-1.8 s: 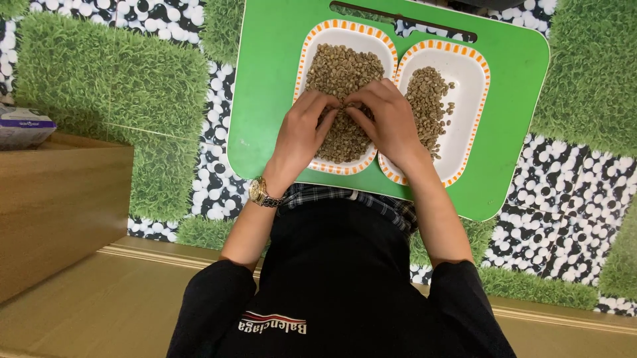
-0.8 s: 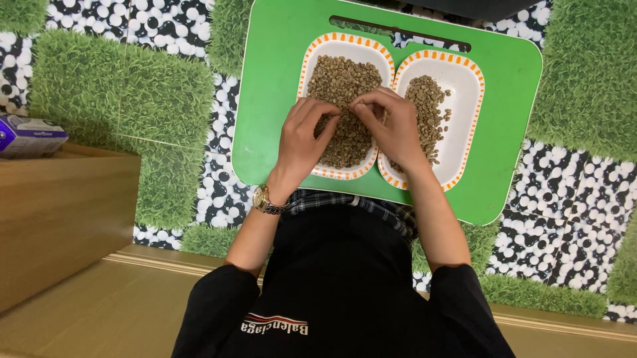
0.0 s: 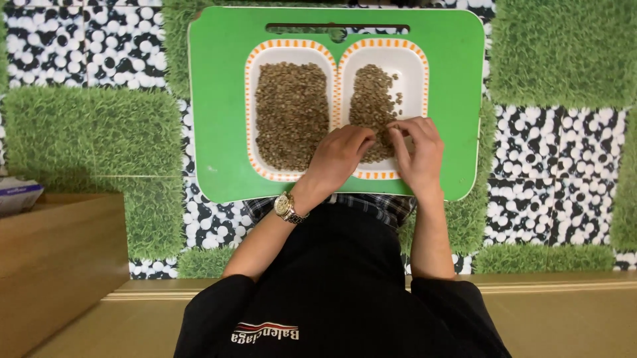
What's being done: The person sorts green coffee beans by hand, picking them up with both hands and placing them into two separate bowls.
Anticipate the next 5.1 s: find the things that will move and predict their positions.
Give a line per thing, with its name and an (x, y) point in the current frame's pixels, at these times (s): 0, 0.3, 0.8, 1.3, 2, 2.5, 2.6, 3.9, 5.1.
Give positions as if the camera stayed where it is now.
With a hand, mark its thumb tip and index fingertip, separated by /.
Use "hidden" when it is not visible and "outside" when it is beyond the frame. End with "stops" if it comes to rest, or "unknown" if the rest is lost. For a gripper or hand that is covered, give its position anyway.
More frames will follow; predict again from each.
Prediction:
green coffee bean: (375, 136) (388, 143) hidden hidden hidden hidden hidden hidden hidden
left hand: (371, 142)/(374, 134) (383, 146)/(383, 141) (336, 140)/(337, 134) (283, 125)/(281, 114) (294, 119)/(292, 109) (287, 116)/(293, 106) (284, 116)/(292, 109) (329, 144)/(331, 139) (328, 145)/(329, 146)
right hand: (392, 129)/(391, 126) (400, 129)/(399, 128) (397, 135)/(397, 133) (397, 138)/(391, 134) (370, 139)/(367, 133) (362, 143)/(362, 137) (363, 143)/(362, 137) (335, 141)/(333, 137) (337, 143)/(336, 140)

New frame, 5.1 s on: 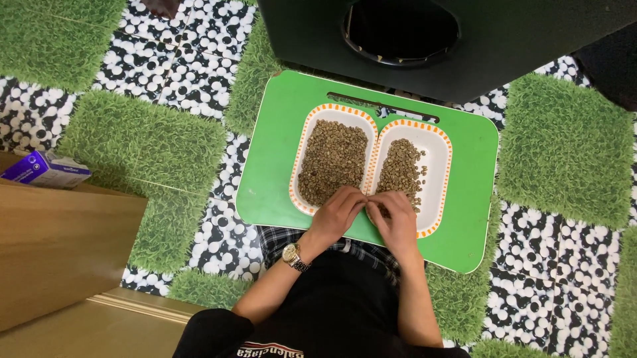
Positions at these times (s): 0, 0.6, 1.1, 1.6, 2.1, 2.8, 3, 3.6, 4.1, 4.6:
green coffee bean: (366, 200) (397, 209) hidden hidden hidden hidden hidden hidden hidden hidden
left hand: (365, 200)/(365, 202) (369, 203)/(365, 205) (367, 207)/(368, 204) (364, 213)/(364, 209) (306, 197)/(303, 192) (307, 198)/(307, 192) (307, 199)/(308, 192) (306, 196)/(308, 191) (308, 195)/(311, 191) (385, 216)/(395, 215)
right hand: (369, 202)/(368, 200) (401, 210)/(404, 208) (366, 212)/(372, 210) (378, 215)/(381, 213) (370, 206)/(375, 203) (323, 193)/(325, 191) (320, 194)/(323, 190) (333, 193)/(334, 192) (394, 208)/(392, 206) (410, 216)/(411, 212)

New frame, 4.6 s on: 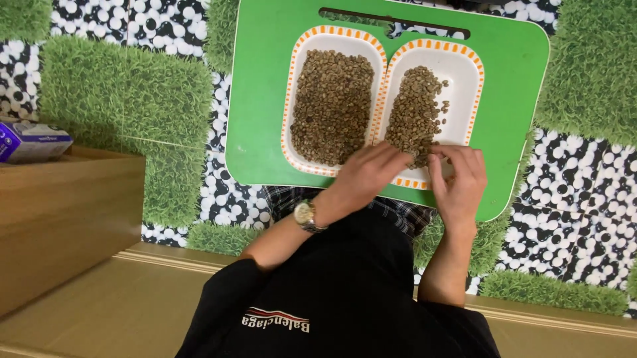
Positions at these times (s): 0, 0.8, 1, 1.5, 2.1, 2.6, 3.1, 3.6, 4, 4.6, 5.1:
left hand: (401, 157)/(413, 157) (338, 128)/(340, 123) (337, 127)/(340, 124) (337, 128)/(340, 126) (351, 133)/(354, 131) (398, 164)/(410, 166) (418, 157)/(431, 156) (369, 125)/(375, 122) (365, 121)/(368, 125) (392, 160)/(399, 158) (368, 128)/(369, 128)
right hand: (433, 154)/(434, 148) (423, 154)/(423, 149) (421, 156)/(422, 151) (420, 155)/(421, 150) (418, 157)/(418, 152) (406, 165)/(404, 164) (427, 160)/(431, 159) (425, 155)/(432, 154) (422, 156)/(426, 156) (399, 160)/(392, 159) (406, 159)/(406, 154)

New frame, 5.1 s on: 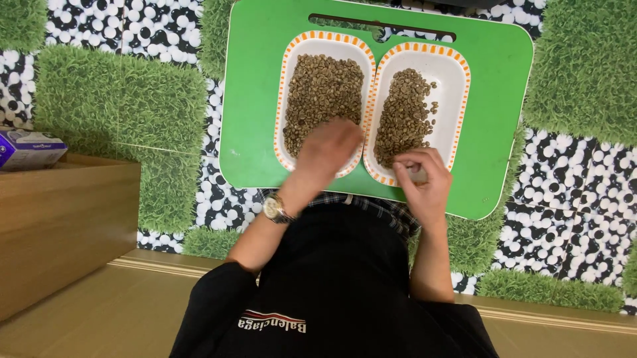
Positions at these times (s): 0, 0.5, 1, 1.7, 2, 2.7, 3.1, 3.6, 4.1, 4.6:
green coffee bean: hidden hidden hidden (366, 144) (359, 142) (361, 143) (404, 141) hidden hidden hidden
left hand: (359, 132)/(359, 132) (327, 102)/(331, 97) (330, 96)/(326, 102) (366, 146)/(371, 147) (355, 145)/(361, 145) (356, 145)/(357, 150) (358, 145)/(357, 150) (359, 148)/(359, 154) (367, 150)/(358, 155) (362, 154)/(359, 144)
right hand: (397, 162)/(397, 157) (411, 157)/(417, 157) (410, 159)/(413, 158) (370, 149)/(367, 143) (361, 145)/(358, 141) (362, 146)/(365, 142) (405, 143)/(410, 140) (359, 148)/(362, 146) (399, 143)/(405, 139) (353, 156)/(360, 153)

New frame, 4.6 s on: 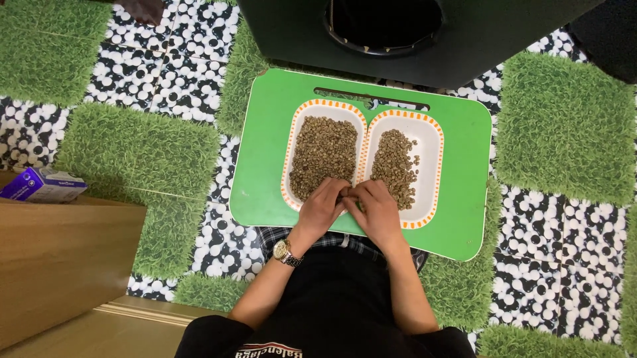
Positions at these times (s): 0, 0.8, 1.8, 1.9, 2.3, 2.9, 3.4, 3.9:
left hand: (350, 197)/(347, 188) (352, 193)/(348, 191) (313, 186)/(311, 176) (316, 181)/(315, 171) (319, 184)/(319, 167) (319, 177)/(319, 167) (319, 177)/(321, 171) (320, 180)/(322, 175)
right hand: (342, 199)/(348, 197) (373, 193)/(381, 190) (324, 189)/(325, 165) (327, 190)/(325, 164) (323, 186)/(324, 161) (330, 174)/(324, 164) (330, 176)/(328, 169) (332, 176)/(331, 173)

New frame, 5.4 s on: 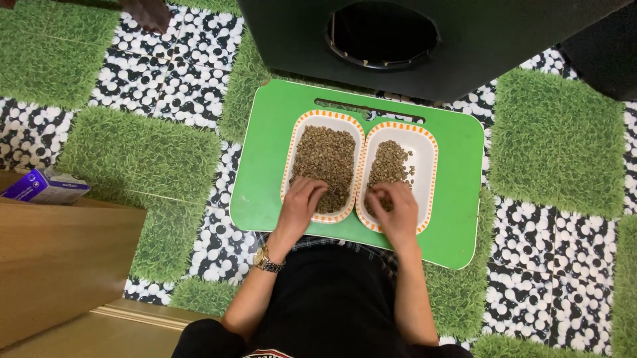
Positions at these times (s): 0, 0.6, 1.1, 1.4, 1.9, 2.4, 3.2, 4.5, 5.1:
green coffee bean: (327, 186) (353, 203) (380, 198) hidden hidden hidden hidden hidden hidden
left hand: (325, 188)/(328, 186) (347, 198)/(354, 199) (364, 198)/(368, 195) (380, 202)/(386, 189) (383, 195)/(395, 177) (437, 225)/(442, 203) (307, 193)/(306, 188) (304, 187)/(306, 180) (308, 193)/(308, 189)
right hand: (369, 195)/(374, 188) (353, 204)/(354, 200) (382, 199)/(386, 199) (387, 198)/(391, 198) (390, 191)/(387, 191) (443, 223)/(441, 215) (362, 195)/(367, 185) (314, 182)/(310, 177) (315, 188)/(312, 186)

